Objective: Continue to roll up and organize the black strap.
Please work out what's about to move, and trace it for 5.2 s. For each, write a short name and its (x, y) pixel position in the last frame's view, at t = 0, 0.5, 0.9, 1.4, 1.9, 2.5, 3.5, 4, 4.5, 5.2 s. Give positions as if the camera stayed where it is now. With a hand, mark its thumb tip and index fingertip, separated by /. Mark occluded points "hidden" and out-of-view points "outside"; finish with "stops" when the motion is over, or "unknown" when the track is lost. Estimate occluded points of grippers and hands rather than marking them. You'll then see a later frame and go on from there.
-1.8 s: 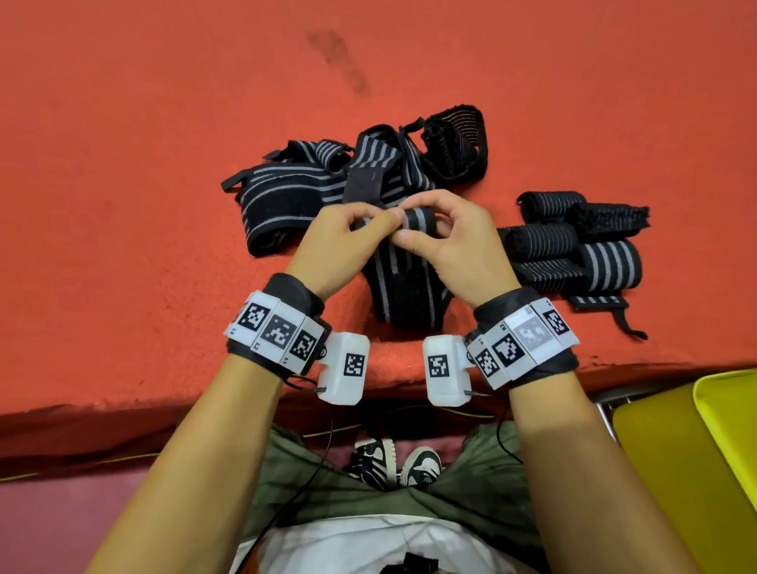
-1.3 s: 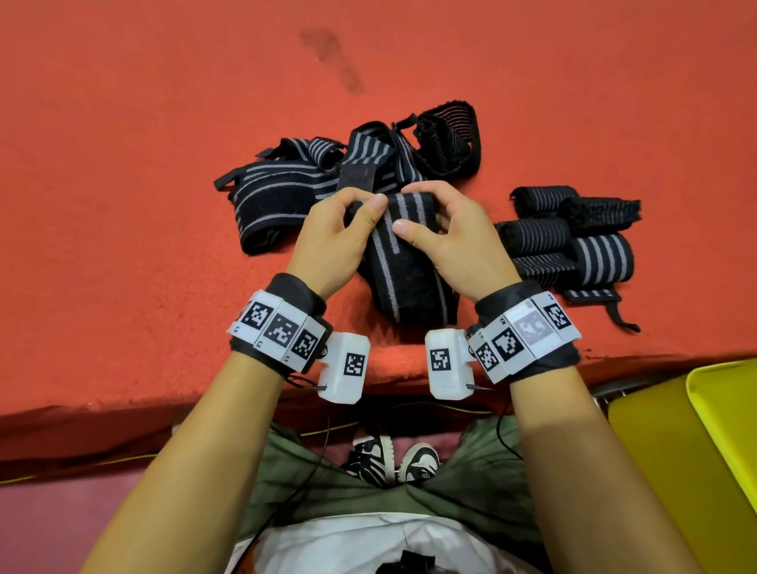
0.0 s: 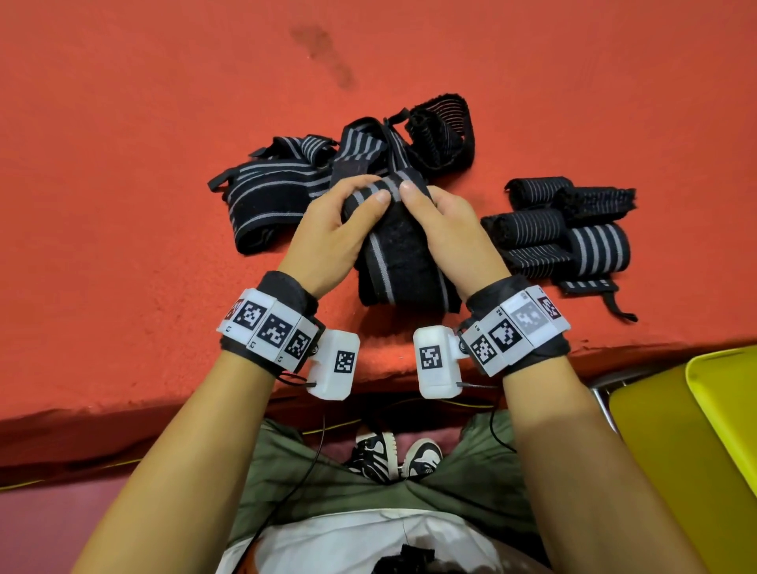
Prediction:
black strap with wide gray stripes: (396, 237) (391, 223) (384, 209) (383, 199) (384, 212) (370, 186) (382, 219) (382, 214) stops
left hand: (380, 194)/(381, 182) (383, 189)/(379, 206) (368, 176)/(371, 177) (362, 163)/(367, 159) (364, 176)/(372, 176) (335, 138)/(344, 144) (366, 182)/(370, 158) (356, 156)/(366, 213) (364, 157)/(386, 196) (359, 148)/(361, 144)
right hand: (404, 183)/(386, 206) (418, 182)/(397, 185) (388, 213)/(389, 199) (385, 200)/(387, 169) (379, 202)/(383, 184) (426, 218)/(439, 235) (385, 181)/(391, 198) (396, 179)/(388, 186) (395, 170)/(391, 176) (393, 182)/(383, 193)

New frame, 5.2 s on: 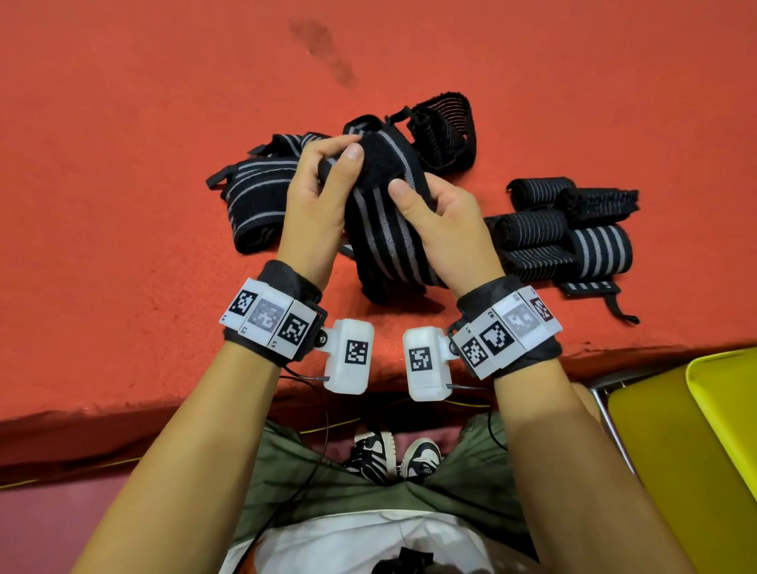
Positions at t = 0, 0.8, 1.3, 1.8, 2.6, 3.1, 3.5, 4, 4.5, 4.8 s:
black strap with wide gray stripes: (383, 213) (403, 226) (399, 229) (395, 222) (398, 221) (394, 215) (388, 209) (388, 200) (393, 199) (394, 193)
left hand: (362, 148)/(363, 143) (386, 168)/(380, 205) (359, 149)/(384, 179) (375, 162)/(370, 188) (380, 184)/(371, 212) (396, 216)/(379, 207) (377, 203)/(360, 179) (378, 188)/(368, 180) (378, 190)/(373, 182) (380, 183)/(367, 172)
right hand: (396, 182)/(385, 193) (412, 169)/(409, 199) (407, 170)/(406, 197) (399, 181)/(407, 196) (404, 179)/(421, 206) (410, 189)/(414, 192) (446, 216)/(411, 179) (410, 206)/(409, 185) (420, 208)/(412, 193) (407, 201)/(399, 168)

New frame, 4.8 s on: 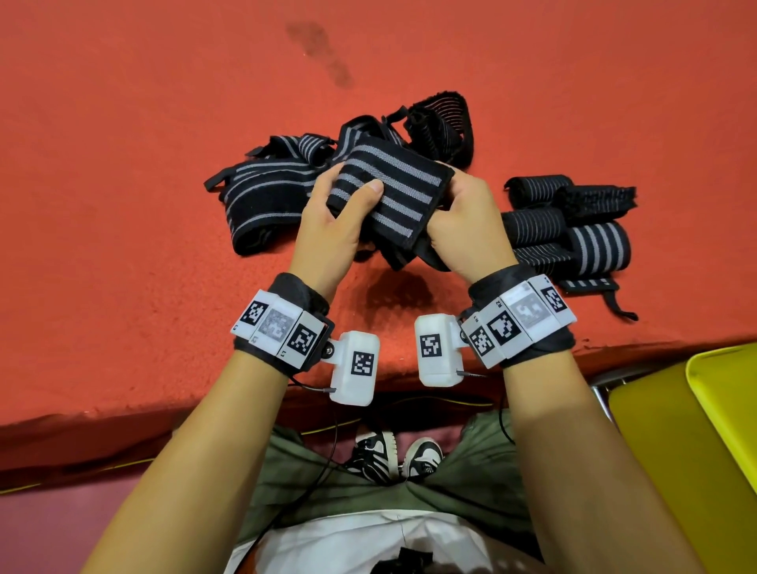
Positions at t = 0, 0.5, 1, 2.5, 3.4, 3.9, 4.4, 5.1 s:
black strap with wide gray stripes: (392, 193) (378, 180) (381, 197) (389, 202) (401, 220) (394, 203) (391, 202) (384, 197)
left hand: (377, 183)/(363, 172) (357, 178)/(356, 174) (374, 182)/(351, 149) (404, 206)/(379, 183) (390, 184)/(387, 184) (399, 202)/(375, 166) (375, 164)/(373, 185) (365, 177)/(370, 178)
right hand: (405, 201)/(395, 167) (423, 201)/(417, 195) (398, 188)/(410, 203) (400, 184)/(420, 182) (410, 182)/(412, 165) (415, 172)/(407, 172) (427, 235)/(399, 184) (391, 196)/(416, 204)

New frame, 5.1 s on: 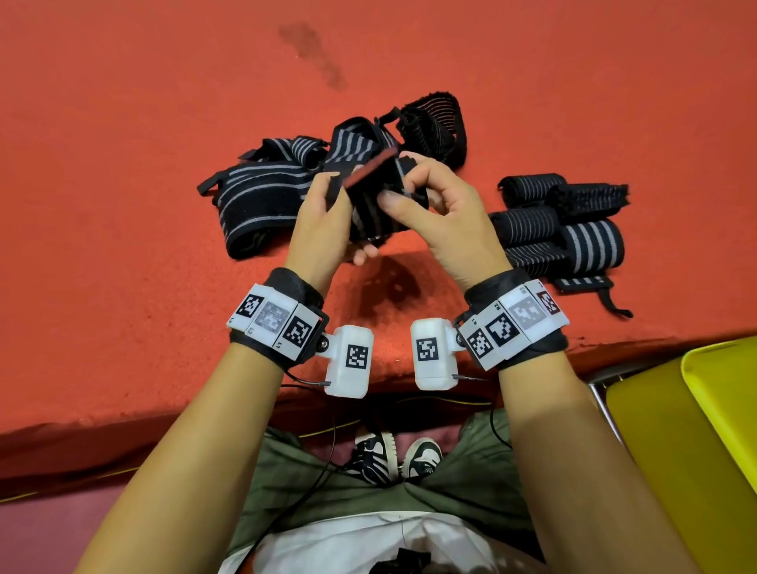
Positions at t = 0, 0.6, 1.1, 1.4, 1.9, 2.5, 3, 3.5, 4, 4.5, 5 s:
black strap with wide gray stripes: (376, 199) (389, 194) (398, 197) (402, 205) (412, 213) (473, 210) (519, 160) (498, 185) (486, 180) hidden hidden
left hand: (357, 179)/(362, 180) (360, 165)/(379, 160) (376, 173)/(392, 173) (386, 185)/(386, 150) (398, 189)/(405, 183) (470, 209)/(455, 183) (503, 180)/(488, 145) (491, 190)/(467, 172) (481, 195)/(458, 174) (391, 157)/(403, 102) (399, 159)/(398, 142)
right hand: (383, 197)/(408, 205) (398, 183)/(422, 201) (415, 180)/(445, 219) (413, 190)/(411, 171) (421, 193)/(407, 172) (482, 189)/(466, 186) (524, 172)/(512, 148) (505, 201)/(500, 182) (500, 204)/(497, 188) (421, 165)/(419, 122) (415, 155)/(419, 154)

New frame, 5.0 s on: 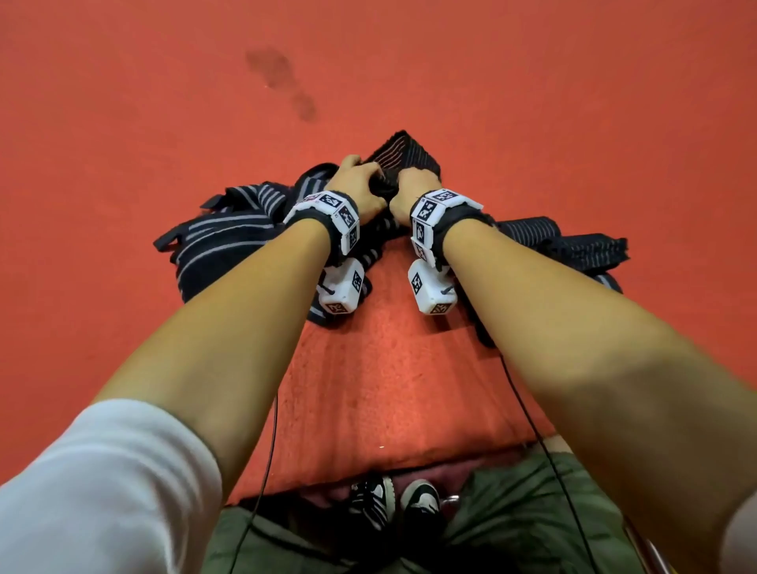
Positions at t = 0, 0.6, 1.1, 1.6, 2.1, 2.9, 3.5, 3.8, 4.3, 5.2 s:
black strap with thin pinstripes: (399, 163) (356, 237) (348, 327) (356, 335) (347, 330) (345, 328) (347, 326) (349, 341) (345, 329) (346, 323)
left hand: (378, 203)/(376, 183) (352, 245)/(330, 241) (349, 341)/(338, 339) (344, 342)/(346, 331) (337, 344)/(332, 332) (335, 343)/(322, 305) (341, 322)/(328, 334) (351, 312)/(349, 313) (294, 325)/(307, 329) (321, 329)/(307, 309)
right hand: (395, 199)/(400, 196) (386, 232)/(360, 214) (375, 333)/(356, 319) (375, 332)/(380, 337) (363, 349)/(345, 322) (382, 309)/(390, 307) (375, 310)/(364, 295) (367, 325)/(360, 290) (385, 308)/(382, 303) (387, 307)/(382, 281)

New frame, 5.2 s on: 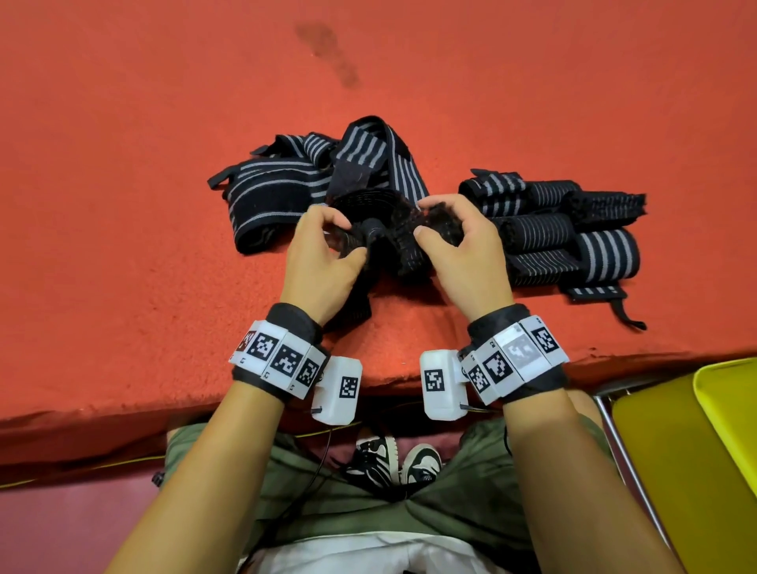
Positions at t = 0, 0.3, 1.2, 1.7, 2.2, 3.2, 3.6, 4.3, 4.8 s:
black strap with thin pinstripes: (384, 239) (394, 254) (399, 238) (398, 238) (406, 239) (405, 255) (408, 260) (397, 263) (402, 264)
left hand: (360, 248)/(351, 224) (379, 248)/(385, 230) (348, 257)/(375, 240) (335, 241)/(353, 247) (354, 242)/(371, 250) (386, 246)/(386, 238) (392, 255)/(403, 240) (393, 252)/(380, 246) (386, 245)/(401, 231)
right hand: (422, 230)/(418, 206) (418, 234)/(404, 225) (423, 235)/(429, 232) (429, 223)/(424, 222) (442, 221)/(442, 231) (424, 230)/(408, 223) (428, 229)/(416, 229) (403, 246)/(403, 251) (422, 225)/(416, 219)

